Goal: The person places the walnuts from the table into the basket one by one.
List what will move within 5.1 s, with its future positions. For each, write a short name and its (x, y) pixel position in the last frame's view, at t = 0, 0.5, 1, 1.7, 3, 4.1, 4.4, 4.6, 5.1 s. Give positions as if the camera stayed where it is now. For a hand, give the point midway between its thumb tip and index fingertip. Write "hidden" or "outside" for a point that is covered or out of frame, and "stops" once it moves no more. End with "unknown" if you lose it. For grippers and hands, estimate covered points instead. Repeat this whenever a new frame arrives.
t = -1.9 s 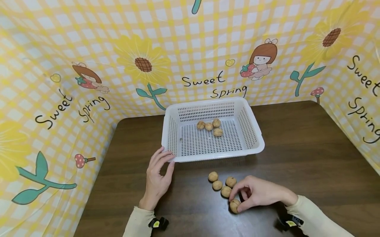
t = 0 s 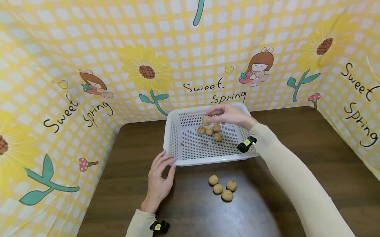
walnut: (207, 120) (202, 129) (201, 136) (200, 138) (197, 137) stops
right hand: (200, 118) (194, 128) (193, 134) (193, 134) (198, 171) (224, 185) (224, 184) (224, 183) (224, 181)

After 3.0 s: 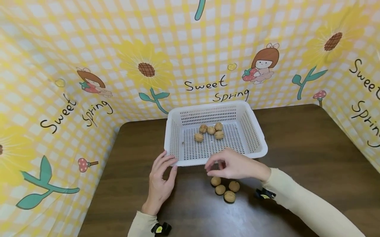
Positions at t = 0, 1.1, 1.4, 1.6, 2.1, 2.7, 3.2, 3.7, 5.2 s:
walnut: (234, 186) (236, 185) (236, 185) (236, 185) (234, 181) (231, 176) (231, 164) (230, 137) (209, 116)
right hand: (200, 172) (227, 186) (227, 185) (227, 184) (226, 182) (224, 176) (223, 163) (222, 136) (201, 116)

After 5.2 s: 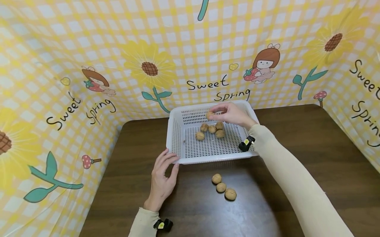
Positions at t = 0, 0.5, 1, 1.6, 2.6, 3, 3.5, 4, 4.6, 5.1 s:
walnut: (210, 115) (207, 127) (207, 134) stops
right hand: (202, 114) (200, 127) (200, 134) (200, 133) (198, 145) (209, 177) (220, 191) stops

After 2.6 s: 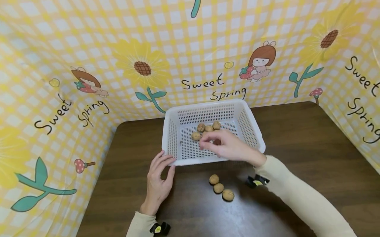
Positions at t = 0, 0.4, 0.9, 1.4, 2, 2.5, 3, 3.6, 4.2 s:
walnut: (228, 195) (228, 195) (228, 194) (228, 195) (228, 194) (227, 192) (227, 181) (220, 149) (214, 121)
right hand: (194, 146) (205, 179) (217, 193) (218, 195) (220, 195) (219, 192) (218, 181) (213, 150) (206, 120)

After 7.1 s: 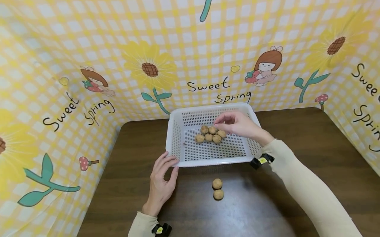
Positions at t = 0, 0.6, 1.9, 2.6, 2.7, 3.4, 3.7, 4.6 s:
walnut: (217, 184) (217, 184) (217, 183) (217, 183) (217, 184) (216, 175) (215, 167) (207, 128)
right hand: (208, 126) (210, 170) (211, 183) (210, 183) (209, 184) (207, 175) (206, 167) (201, 129)

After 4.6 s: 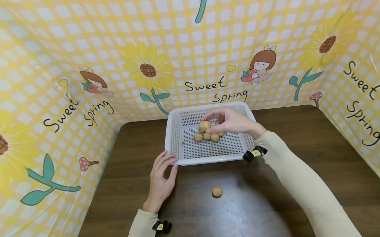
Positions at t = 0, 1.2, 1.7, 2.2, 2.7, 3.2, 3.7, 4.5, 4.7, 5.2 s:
walnut: (204, 126) (207, 139) stops
right hand: (198, 127) (201, 140) (200, 138) (200, 139) (200, 134) (197, 142) (206, 193) (209, 193) stops

